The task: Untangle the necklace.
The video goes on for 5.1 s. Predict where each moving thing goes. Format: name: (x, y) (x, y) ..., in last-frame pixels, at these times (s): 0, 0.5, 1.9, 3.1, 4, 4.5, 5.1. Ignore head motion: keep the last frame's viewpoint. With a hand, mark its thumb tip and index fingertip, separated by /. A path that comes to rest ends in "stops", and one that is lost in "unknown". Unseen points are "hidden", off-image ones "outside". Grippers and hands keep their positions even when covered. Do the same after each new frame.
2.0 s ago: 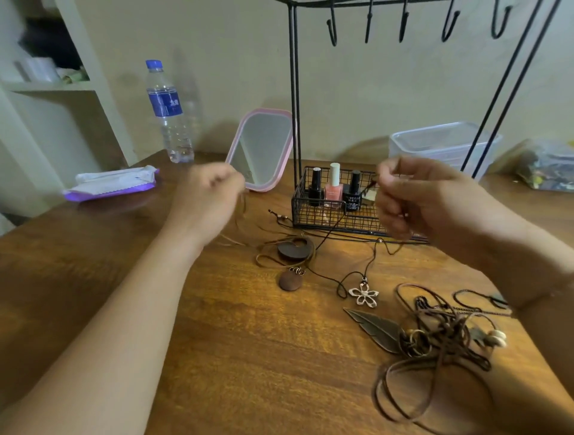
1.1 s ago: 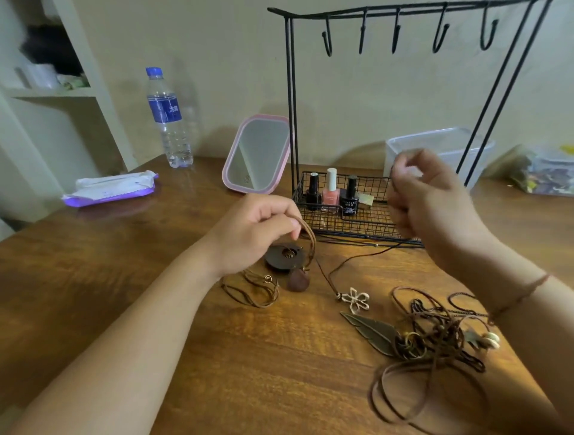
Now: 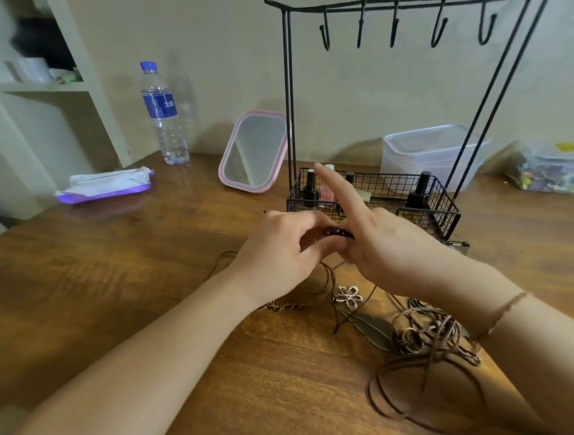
black cord necklace with silver flower pendant: (348, 294) (376, 272) (379, 256) stops
brown cord necklace with dark disc pendant: (283, 303) (283, 303) (283, 275) (268, 284) (307, 303) (284, 251) (434, 233)
left hand: (342, 239)/(343, 230) (251, 166)/(265, 181) (291, 251)/(299, 236) (274, 256)/(285, 257) (332, 147)/(338, 163) (100, 48)/(103, 30) (146, 179)/(145, 179)
right hand: (335, 238)/(317, 157) (351, 207)/(348, 216) (385, 360)/(399, 337) (270, 317)/(275, 294) (341, 140)/(311, 157) (358, 213)/(358, 217) (451, 225)/(455, 223)

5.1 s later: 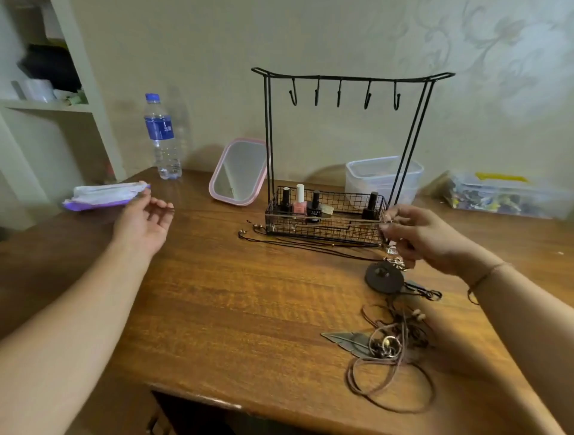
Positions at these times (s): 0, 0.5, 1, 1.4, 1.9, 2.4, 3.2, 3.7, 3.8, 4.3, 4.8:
brown cord necklace with dark disc pendant: (350, 229) (303, 249) (316, 258) (346, 259) stops
brown cord necklace with leaf pendant and beads: (387, 348) (387, 348) (387, 348) (387, 348) (379, 339) (328, 309) (325, 283) (314, 273) (310, 273) (295, 281) (299, 284)
dark braided necklace with small dark pendant: (414, 291) (414, 291) (414, 291) (414, 291) (407, 290) (402, 286) (410, 274) (360, 286) (356, 286) (370, 282) (317, 275)
left hand: (152, 191)/(152, 191) (182, 219)/(173, 203) (195, 219)/(176, 224) (266, 238)/(251, 213) (381, 310)/(382, 307) (333, 271)/(340, 278) (313, 218)/(324, 218) (275, 194)/(283, 194) (265, 190)/(272, 189) (254, 219)/(258, 230) (304, 283)/(306, 266)
right hand: (380, 230)/(384, 229) (429, 270)/(421, 266) (415, 285)/(408, 283) (407, 292)/(393, 279) (402, 286)/(397, 290) (407, 268)/(405, 261) (351, 314)/(358, 315) (350, 316)/(361, 318) (353, 311)/(361, 316) (396, 279)/(403, 284) (324, 282)/(325, 284)

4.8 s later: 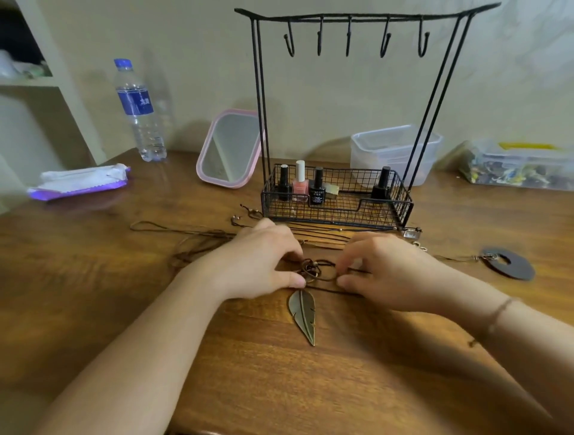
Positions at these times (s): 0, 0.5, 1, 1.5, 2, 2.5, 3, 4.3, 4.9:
brown cord necklace with leaf pendant and beads: (303, 278) (320, 269) (315, 249) (276, 247) (289, 300) (289, 300) (289, 300) (280, 301) (284, 307)
dark braided necklace with small dark pendant: (336, 283) (354, 271) (355, 255) (350, 255) (357, 264) (346, 235) (322, 218) (345, 272) (345, 272)
left hand: (310, 277)/(310, 255) (309, 240)/(310, 249) (293, 196)/(313, 220) (283, 185)/(266, 201) (359, 274)/(360, 281) (328, 224)/(337, 242) (201, 177)/(205, 187) (215, 247)/(213, 231) (139, 260)/(147, 253)
right hand: (333, 275)/(334, 277) (332, 277)/(327, 247) (359, 230)/(352, 234) (342, 245)/(341, 255) (347, 243)/(342, 255) (353, 242)/(352, 249) (417, 220)/(434, 247) (302, 298)/(317, 290) (413, 372)/(425, 367)

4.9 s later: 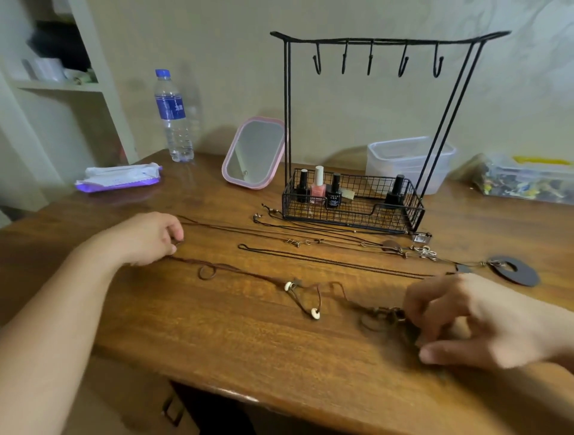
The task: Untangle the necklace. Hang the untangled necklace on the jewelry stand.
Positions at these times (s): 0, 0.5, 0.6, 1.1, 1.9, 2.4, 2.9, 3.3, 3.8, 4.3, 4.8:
brown cord necklace with leaf pendant and beads: (305, 291) (306, 303) (316, 306) (368, 286) (274, 282) (302, 293) (311, 217) stops
dark braided necklace with small dark pendant: (359, 267) (359, 267) (359, 267) (359, 267) (359, 267) (359, 267) (359, 267) (303, 258) (357, 226) (381, 128) (324, 49)
left hand: (173, 248)/(180, 243) (250, 271)/(249, 258) (302, 296)/(306, 265) (322, 275)/(327, 273) (116, 240)/(119, 233) (139, 248)/(142, 238) (210, 217)/(212, 211) (259, 248)/(257, 251) (280, 156)/(282, 150) outside outside
right hand: (417, 354)/(428, 353) (385, 334)/(368, 301) (380, 327)/(381, 307) (437, 273)/(414, 280) (469, 272)/(477, 289) (523, 306)/(514, 315) (446, 273)/(441, 277) (315, 263)/(309, 255) (276, 190)/(286, 166) (362, 30)/(352, 53) outside

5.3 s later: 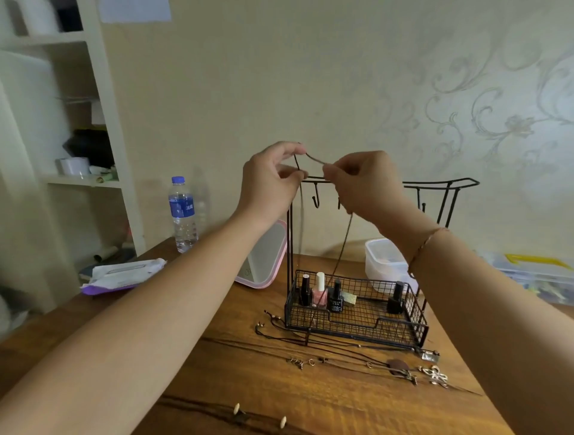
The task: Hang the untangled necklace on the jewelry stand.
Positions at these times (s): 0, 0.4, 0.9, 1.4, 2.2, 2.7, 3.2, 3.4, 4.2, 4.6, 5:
dark braided necklace with small dark pendant: (336, 229) (336, 257) (326, 274) (313, 272) (311, 263) (331, 269) stops
black cord necklace with silver rectangular pendant: (357, 346) (357, 346) (357, 346) (357, 346) (357, 346) (357, 346) (325, 353) (329, 355) (371, 335) (340, 263) (361, 271)
left hand: (298, 172)/(304, 151) (293, 212)/(317, 188) (335, 251)/(334, 276) (304, 184)/(313, 204) (310, 246)/(314, 267) (293, 283)/(293, 277) (280, 319)/(279, 311) (282, 317)/(281, 320) (346, 262)/(351, 244) (303, 173)/(314, 170) (367, 191)/(369, 189)
right hand: (328, 163)/(328, 181) (338, 216)/(343, 235) (307, 295)/(311, 311) (310, 317)/(304, 333) (296, 303)/(295, 293) (355, 337)/(346, 339) (369, 364)/(360, 365) (370, 364)/(362, 365) (338, 272)/(333, 265) (361, 328)/(368, 347) (389, 261)/(380, 246)

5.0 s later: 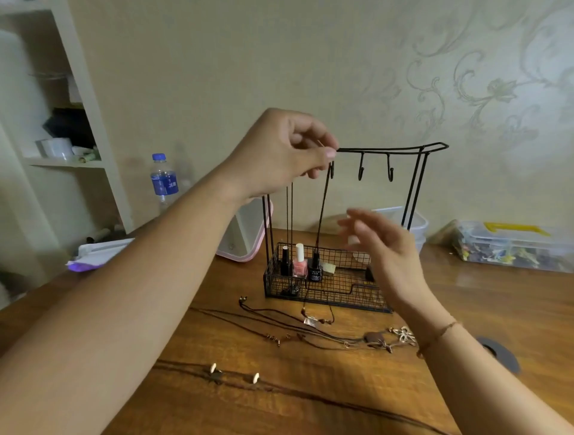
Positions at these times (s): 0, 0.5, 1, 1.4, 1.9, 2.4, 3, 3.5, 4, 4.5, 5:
black cord necklace with silver flower pendant: (323, 334) (323, 334) (323, 334) (323, 334) (323, 334) (323, 334) (323, 334) (323, 334) (323, 334) (323, 334) (283, 324)
black cord necklace with silver rectangular pendant: (320, 233) (323, 246) (323, 249) (332, 233) (323, 241) (319, 253) (328, 264) (345, 245) (300, 230) (307, 229) (307, 229)
left hand: (329, 154)/(331, 153) (323, 176)/(329, 167) (303, 172)/(310, 168) (305, 200)/(309, 193) (304, 184)/(308, 194) (317, 216)/(325, 232) (329, 264)/(340, 282) (362, 267)/(367, 288) (300, 248)/(307, 264) (307, 280)/(307, 258) (245, 287)/(250, 286)
right hand: (355, 225)/(346, 211) (315, 185)/(312, 188) (324, 164)/(316, 174) (315, 157)/(307, 165) (314, 189)/(322, 205) (315, 285)/(323, 299) (352, 310)/(354, 332) (350, 303)/(351, 311) (309, 275)/(304, 279) (326, 310)/(321, 312) (293, 316)/(291, 314)

